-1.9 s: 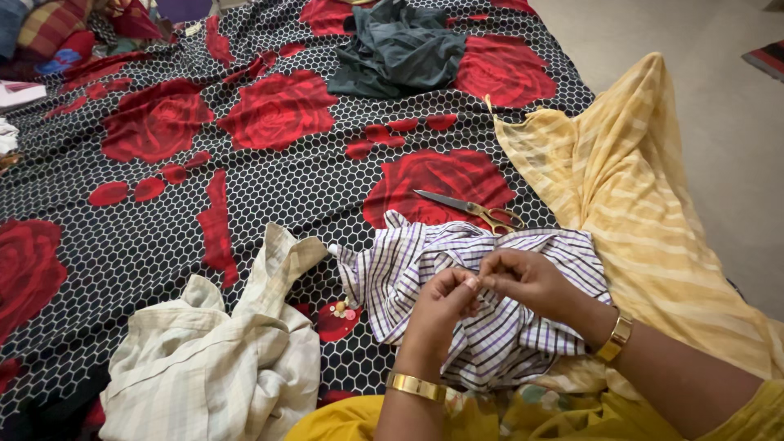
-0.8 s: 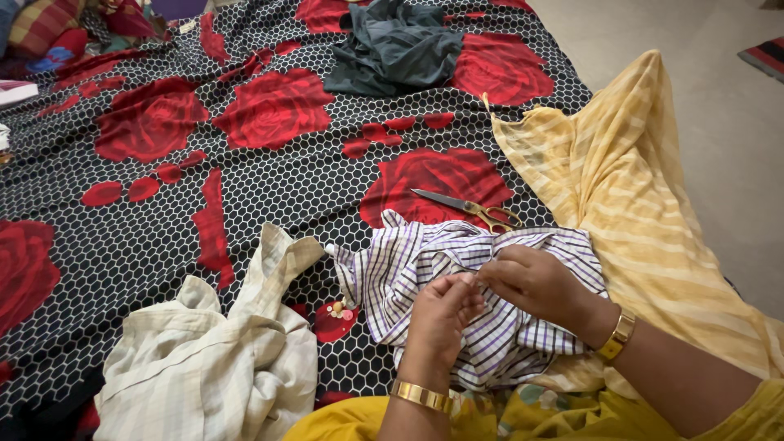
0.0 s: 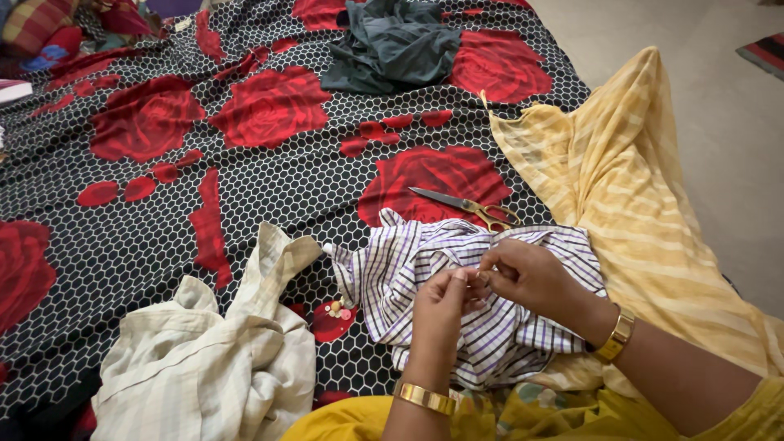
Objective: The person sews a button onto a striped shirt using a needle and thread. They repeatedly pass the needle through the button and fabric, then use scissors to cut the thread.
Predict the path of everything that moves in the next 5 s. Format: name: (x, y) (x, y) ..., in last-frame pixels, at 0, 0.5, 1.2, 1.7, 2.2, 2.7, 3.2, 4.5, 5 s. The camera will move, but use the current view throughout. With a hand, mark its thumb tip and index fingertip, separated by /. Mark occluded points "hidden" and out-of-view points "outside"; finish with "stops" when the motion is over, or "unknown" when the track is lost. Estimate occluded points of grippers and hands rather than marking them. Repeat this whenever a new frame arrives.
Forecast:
left hand: (461, 272)/(476, 274) (472, 279)/(476, 277) (470, 277)/(466, 277) (477, 281)/(470, 274) (473, 282)/(474, 281) (469, 282)/(469, 283) (464, 286)/(464, 283) (448, 268)/(454, 273) (461, 281)/(464, 259)
right hand: (487, 279)/(487, 266) (482, 285)/(482, 271) (481, 284)/(480, 272) (484, 281)/(484, 268) (487, 277)/(490, 268) (492, 270)/(494, 262) (496, 267)/(497, 260) (475, 281)/(471, 256) (492, 281)/(484, 268)

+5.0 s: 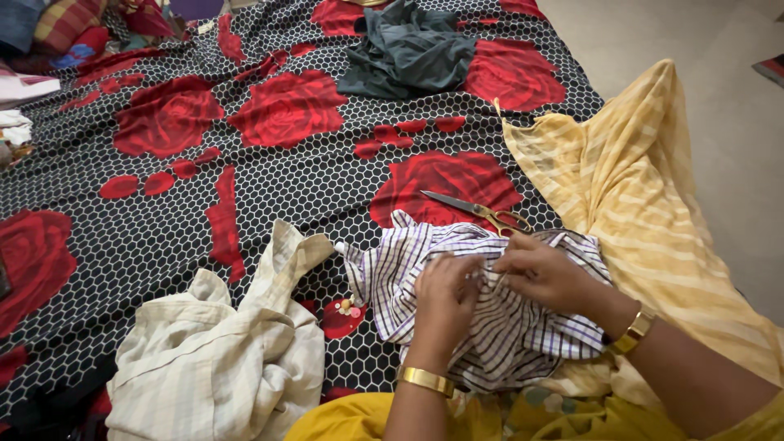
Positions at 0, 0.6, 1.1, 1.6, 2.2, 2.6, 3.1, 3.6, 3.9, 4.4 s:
sewing needle with white thread: (496, 272) (518, 263) (515, 268) (511, 267) (514, 267) (512, 280) (500, 276) (516, 248) (494, 282) (484, 286)
left hand: (475, 282)/(479, 260) (474, 294)/(462, 279) (437, 271)/(433, 273) (411, 267)/(406, 271) (419, 282)/(426, 260) (500, 284)/(499, 271) (486, 281)/(489, 279) (487, 279)/(489, 282) (485, 288)/(483, 281) (471, 273)/(471, 264)
right hand: (506, 283)/(498, 271) (526, 266)/(522, 260) (519, 274)/(519, 265) (517, 272)/(513, 265) (521, 268)/(518, 263) (521, 282)/(515, 276) (507, 282)/(503, 269) (516, 251)/(516, 248) (501, 291)/(496, 276) (492, 296)/(493, 286)

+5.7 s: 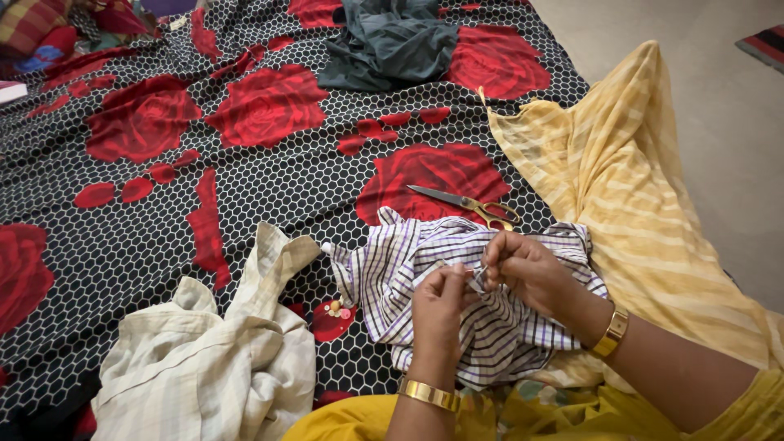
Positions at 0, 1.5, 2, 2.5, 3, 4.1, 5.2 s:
sewing needle with white thread: (480, 269) (468, 270) (469, 270) (468, 270) (474, 264) (487, 244) (487, 247)
left hand: (457, 268)/(469, 273) (465, 276)/(457, 258) stops
right hand: (499, 270)/(493, 260) (480, 278)/(479, 269) (481, 277)/(478, 268) (480, 276)/(477, 268) (483, 271)/(480, 266) (491, 252)/(489, 235) (490, 258)/(490, 235)

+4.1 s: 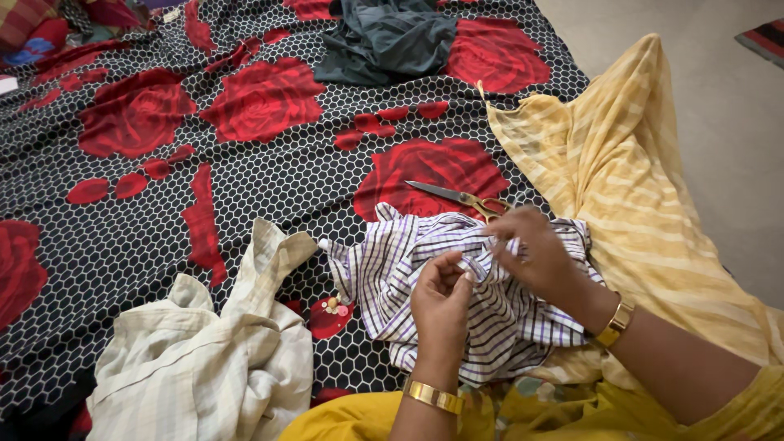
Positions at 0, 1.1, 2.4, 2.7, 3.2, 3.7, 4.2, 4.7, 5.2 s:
sewing needle with white thread: (486, 241) (487, 244) (470, 264) (465, 268) (473, 265) (480, 262) (485, 254) (468, 267) (490, 242)
left hand: (471, 274)/(461, 255) (466, 275)/(460, 257) (470, 277)/(460, 252) (468, 282)/(461, 254) (472, 282)/(469, 257) (459, 285)/(456, 275) (470, 279)/(471, 277) (467, 278)/(468, 275) (463, 276)/(462, 282)
right hand: (491, 249)/(489, 232) (490, 255)/(490, 233) (487, 273)/(475, 261) (480, 279)/(472, 266) (480, 281)/(474, 271) (491, 269)/(479, 252) (492, 259)/(484, 246) (474, 276)/(470, 262) (502, 243)/(500, 243)

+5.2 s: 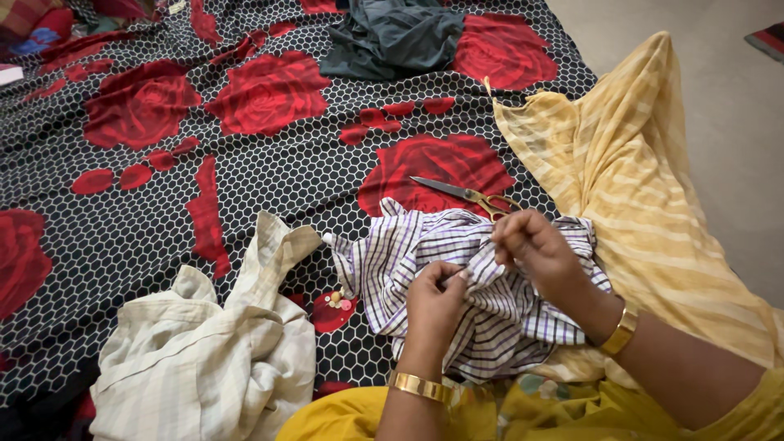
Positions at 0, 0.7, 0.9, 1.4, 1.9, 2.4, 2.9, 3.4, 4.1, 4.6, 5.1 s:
purple and white striped shirt: (481, 295) (481, 295) (479, 293) (470, 306) (479, 288) (493, 280) (482, 285) stops
sewing needle with white thread: (495, 238) (506, 218) (464, 260) hidden hidden hidden hidden hidden hidden (461, 255) (469, 255)
left hand: (467, 272)/(466, 277) (460, 271)/(459, 273) (457, 270)/(455, 270) (442, 272)/(436, 273) (358, 278)/(350, 275) (406, 261)/(390, 229) (335, 296)/(332, 289) (343, 295)/(334, 291) (338, 282)/(340, 281) (449, 262)/(447, 253) (462, 265)/(459, 252)
right hand: (507, 238)/(505, 238) (512, 233)/(517, 212) (484, 261)/(471, 245) (462, 282)/(456, 256) (453, 300)/(440, 296) (431, 298)/(416, 278) (430, 304)/(410, 279) (430, 305)/(411, 280) (431, 301)/(412, 278) (477, 262)/(464, 257) (482, 258)/(477, 249)

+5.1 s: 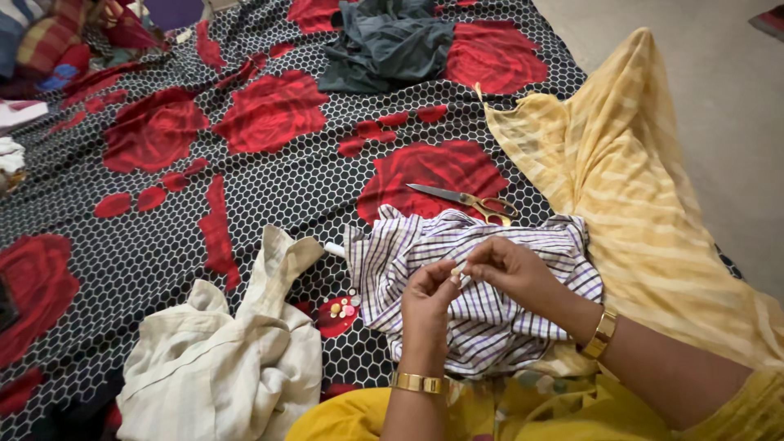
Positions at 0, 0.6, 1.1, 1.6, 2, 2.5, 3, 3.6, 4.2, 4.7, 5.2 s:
sewing needle with white thread: (463, 266) (468, 267) (467, 266) (469, 264) (469, 265) (466, 273) (461, 265) (455, 288) (455, 278) (453, 278) (454, 267)
left hand: (455, 276)/(452, 263) (461, 272)/(459, 262) (461, 270)/(460, 260) (465, 272)/(464, 263) (468, 273)/(464, 264) (470, 275)/(469, 273) (452, 271)/(451, 265) stops
right hand: (475, 269)/(470, 259) (476, 272)/(471, 265) (476, 273)/(472, 269) (478, 273)/(474, 269) (475, 273)/(473, 263) (472, 279)/(465, 272) (475, 272)/(471, 266) (459, 299)/(470, 297) (456, 293)/(467, 291) (454, 293)/(462, 289) (461, 276)/(461, 270)

